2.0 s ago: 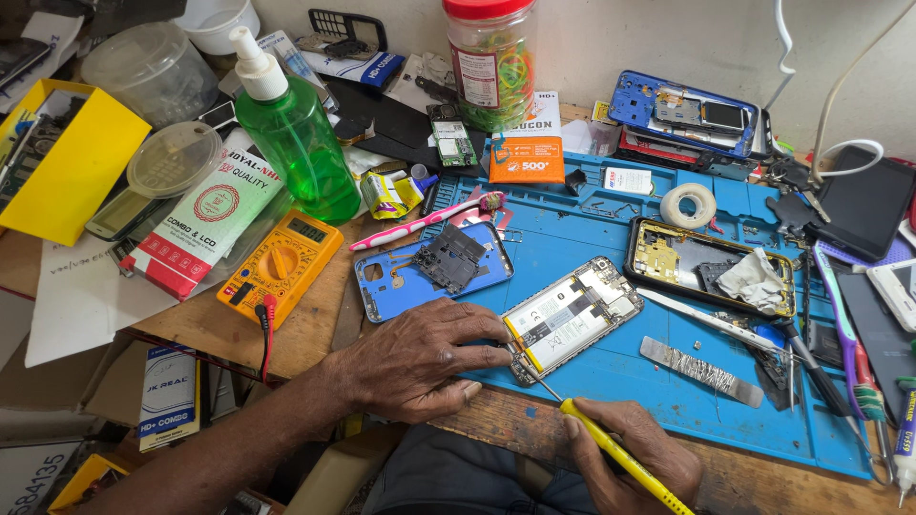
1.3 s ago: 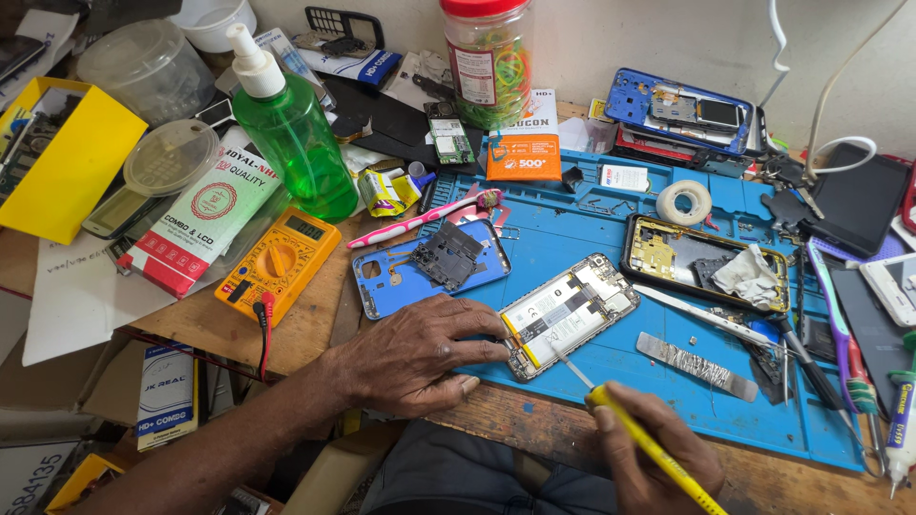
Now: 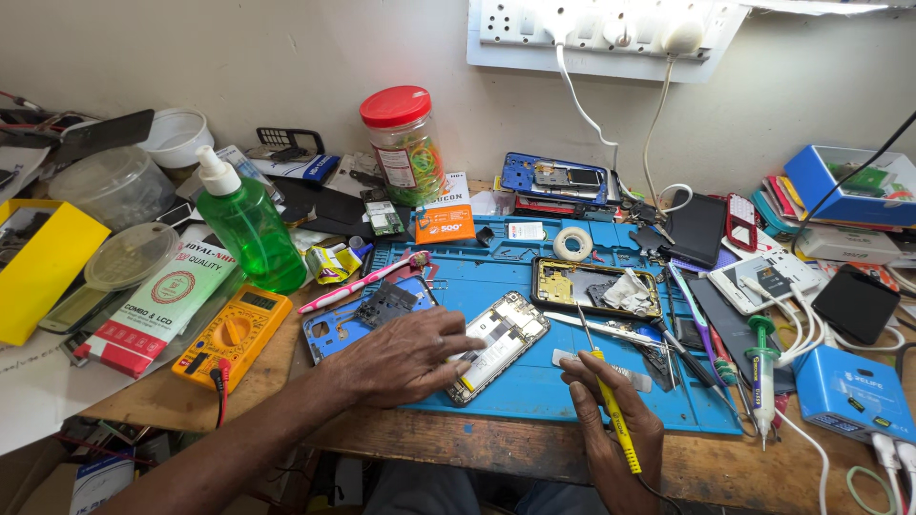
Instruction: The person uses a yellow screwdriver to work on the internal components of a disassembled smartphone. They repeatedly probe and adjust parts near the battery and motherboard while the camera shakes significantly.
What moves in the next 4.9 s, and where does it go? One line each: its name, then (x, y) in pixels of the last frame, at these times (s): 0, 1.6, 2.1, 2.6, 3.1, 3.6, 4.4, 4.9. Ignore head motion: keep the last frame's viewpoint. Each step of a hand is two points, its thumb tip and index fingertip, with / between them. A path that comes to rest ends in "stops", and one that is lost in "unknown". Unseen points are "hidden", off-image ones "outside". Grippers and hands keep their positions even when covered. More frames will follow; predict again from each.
yellow-handled screwdriver-like soldering tool: (613, 408) outside hidden hidden hidden hidden hidden hidden
opened smartphone with white battery: (495, 345) (486, 333) (492, 353) (498, 341) (499, 321) (504, 318) (561, 278) (543, 249)
right hand: (576, 389)/(582, 352) outside unknown

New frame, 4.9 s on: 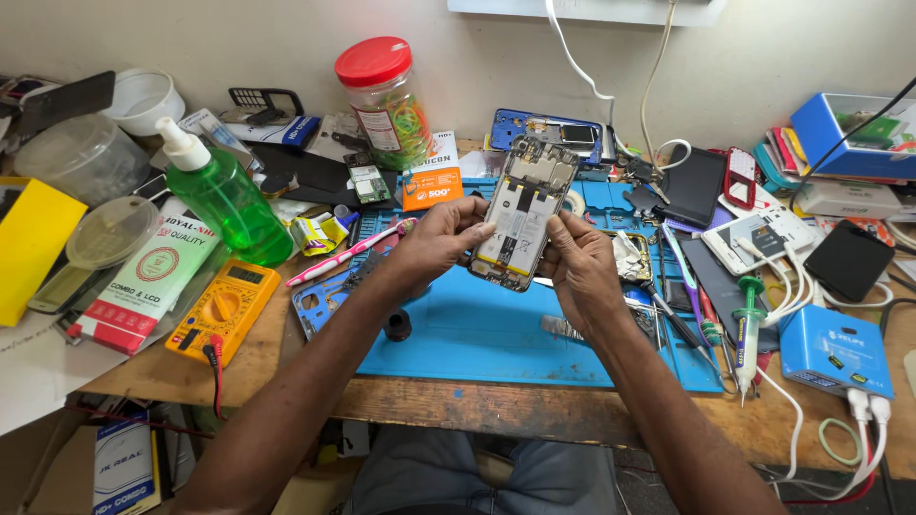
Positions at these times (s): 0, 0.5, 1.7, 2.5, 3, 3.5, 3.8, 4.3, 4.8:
opened smartphone with white battery: (522, 212) (484, 310) (496, 325) stops
black and yellow phone frame holding crumpled tissue: (618, 257) (618, 257) (589, 252) (565, 244) (486, 203) (485, 194) stops
long silver tweezers: (595, 295) (595, 295) (595, 295) (595, 295) (595, 295) (592, 288) (590, 272) stops
left hand: (496, 228)/(508, 223) (465, 297)/(476, 299) (427, 349)/(432, 300) (399, 380)/(389, 335) (413, 380)/(404, 337) (414, 384)/(403, 342) (407, 378)/(399, 340) (403, 387)/(400, 346) (408, 375)/(399, 336)
right hand: (554, 221)/(531, 214) (683, 317)/(682, 302) (612, 291)/(602, 212) (586, 276)/(566, 201) (508, 226)/(490, 161) (636, 305)/(628, 289) (639, 259)/(637, 246) (686, 309)/(682, 300) (654, 315)/(655, 299)

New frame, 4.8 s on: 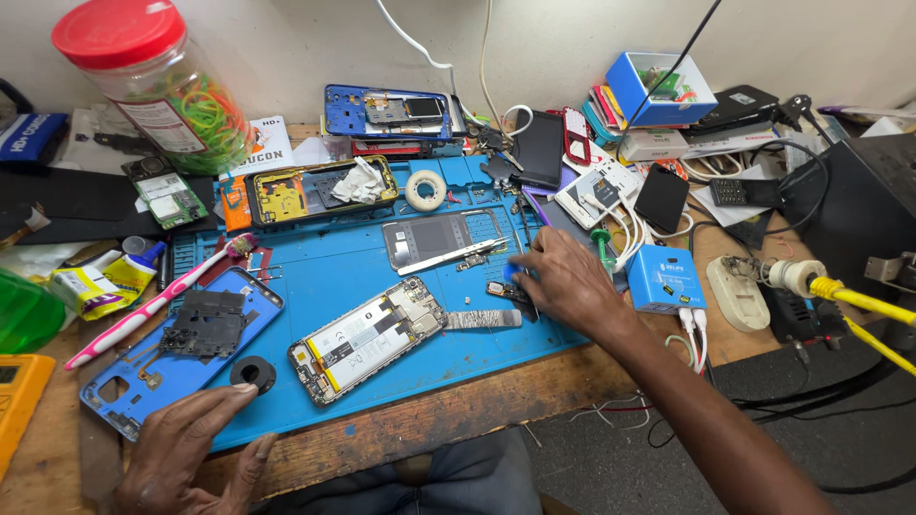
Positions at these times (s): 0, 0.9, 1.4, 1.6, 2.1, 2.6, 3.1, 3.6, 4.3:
blue plastic pry pick: (512, 270) (509, 294) stops
left hand: (267, 436)/(242, 394) (284, 417)/(280, 375) (286, 401)/(282, 387) (291, 393)/(285, 376) (297, 389)/(293, 368) (284, 404)/(277, 391) (295, 406)/(288, 399) (288, 397)/(281, 388) (284, 401)/(276, 392)
right hand: (517, 284)/(515, 268) (518, 265)/(531, 264) (522, 270)/(537, 273) (519, 271)/(530, 276) (517, 261)/(518, 254) (514, 262)/(507, 241) (511, 256)/(505, 233) (504, 285)/(493, 267) (395, 371)/(382, 348)

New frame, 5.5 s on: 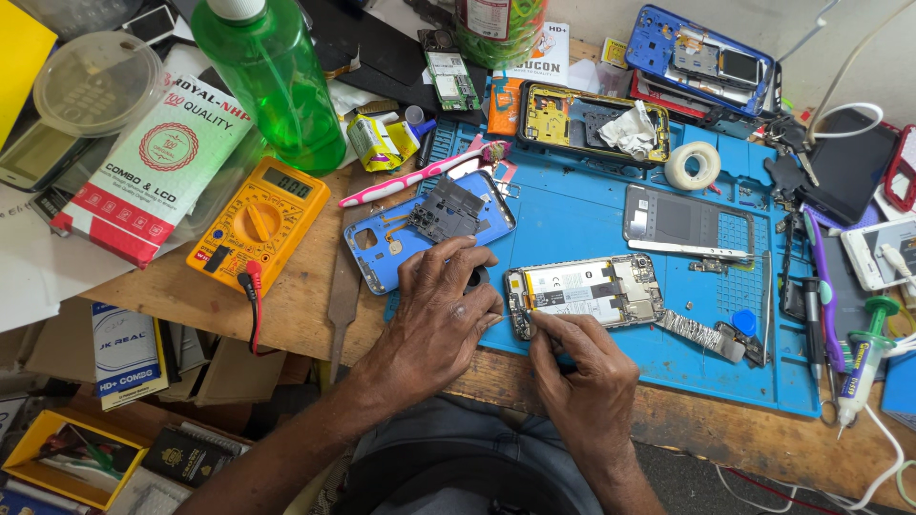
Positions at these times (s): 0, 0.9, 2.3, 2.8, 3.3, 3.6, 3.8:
small scalpel blade: (528, 313) (522, 313) hidden hidden hidden (546, 320) (551, 317)
left hand: (497, 323)/(490, 313) (494, 319)/(494, 315) (488, 328)/(488, 301) (474, 320)/(486, 300) (476, 320)/(486, 301) (491, 321)/(494, 301) (502, 326)/(503, 304)
right hand: (535, 335)/(536, 312) (530, 335)/(533, 314) (542, 339)/(543, 323) (535, 349)/(527, 321) (533, 343)/(529, 320) (549, 335)/(550, 320) (556, 331)/(556, 315)

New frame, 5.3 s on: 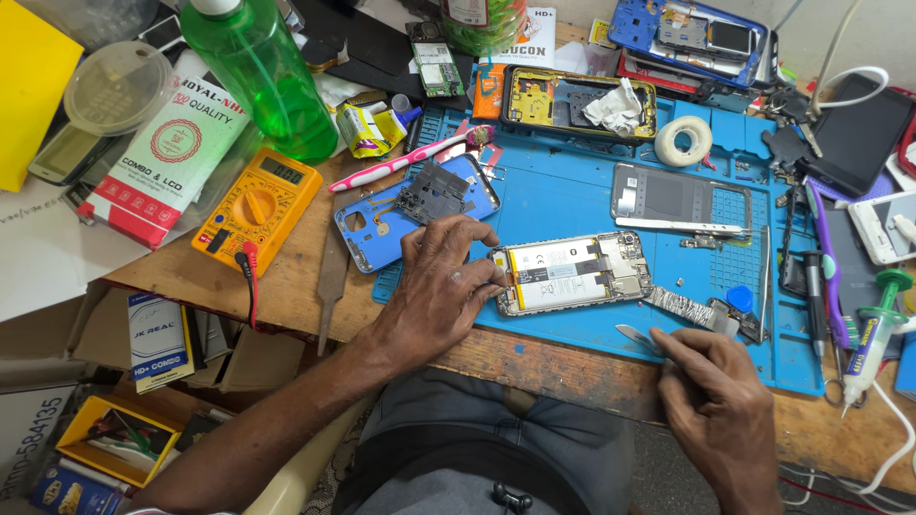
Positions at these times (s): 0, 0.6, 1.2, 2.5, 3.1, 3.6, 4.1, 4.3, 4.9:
opened smartphone with white battery: (570, 273) (570, 278) (573, 281) (570, 273) (567, 270) (575, 284) (584, 286) (571, 264) (565, 263)
left hand: (498, 295)/(497, 282) (488, 289)/(496, 269) (469, 245)/(497, 211) (474, 302)/(504, 270) (467, 324)/(497, 289) (545, 331)/(553, 237) (580, 288)/(572, 249) (565, 241)/(560, 234) (572, 291)/(562, 255)
right hand: (668, 368)/(658, 331) (794, 423)/(808, 401) (547, 328)/(590, 254) (533, 369)/(536, 284) (534, 368)/(538, 284) (585, 356)/(640, 291) (648, 348)/(648, 321) (647, 358)/(643, 330) (600, 343)/(666, 246)

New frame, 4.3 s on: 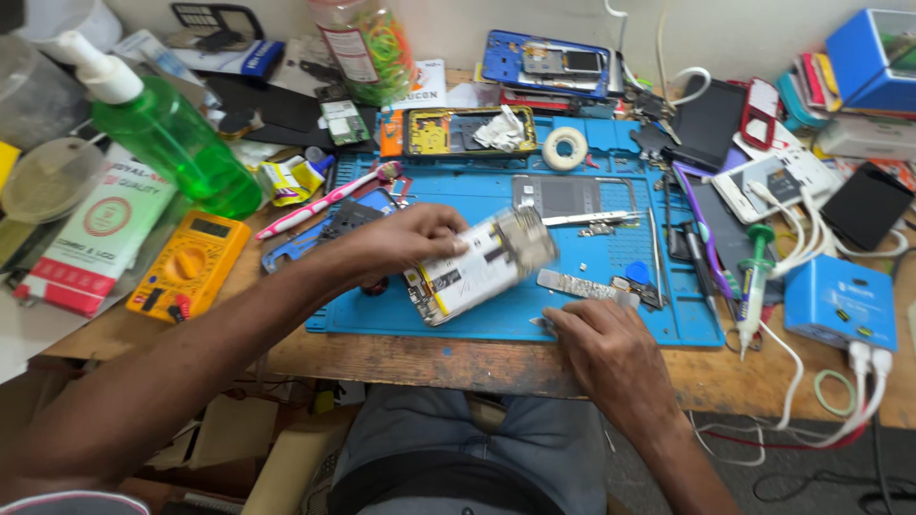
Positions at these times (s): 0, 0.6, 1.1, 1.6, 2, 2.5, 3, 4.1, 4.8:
opened smartphone with white battery: (479, 266) (464, 264) (488, 261) (460, 278) (453, 290) (458, 281) (445, 283) (467, 280) (460, 284)
small black spool: (374, 285) (374, 285) (302, 266) (255, 241) stops
left hand: (470, 247)/(472, 243) (476, 287)/(468, 259) (358, 305)/(388, 273) (416, 287)/(425, 268) (414, 261)/(436, 250) (444, 312)/(459, 303) (475, 325)/(481, 302) (482, 290)/(480, 268) (474, 272)/(488, 271)
right hand: (561, 337)/(552, 313) (512, 330)/(537, 233) (536, 311)/(544, 212) (513, 329)/(507, 226) (502, 351)/(512, 317) (465, 364)/(482, 340) (489, 321)/(494, 314) (505, 295)/(501, 280) (722, 427)/(735, 417)

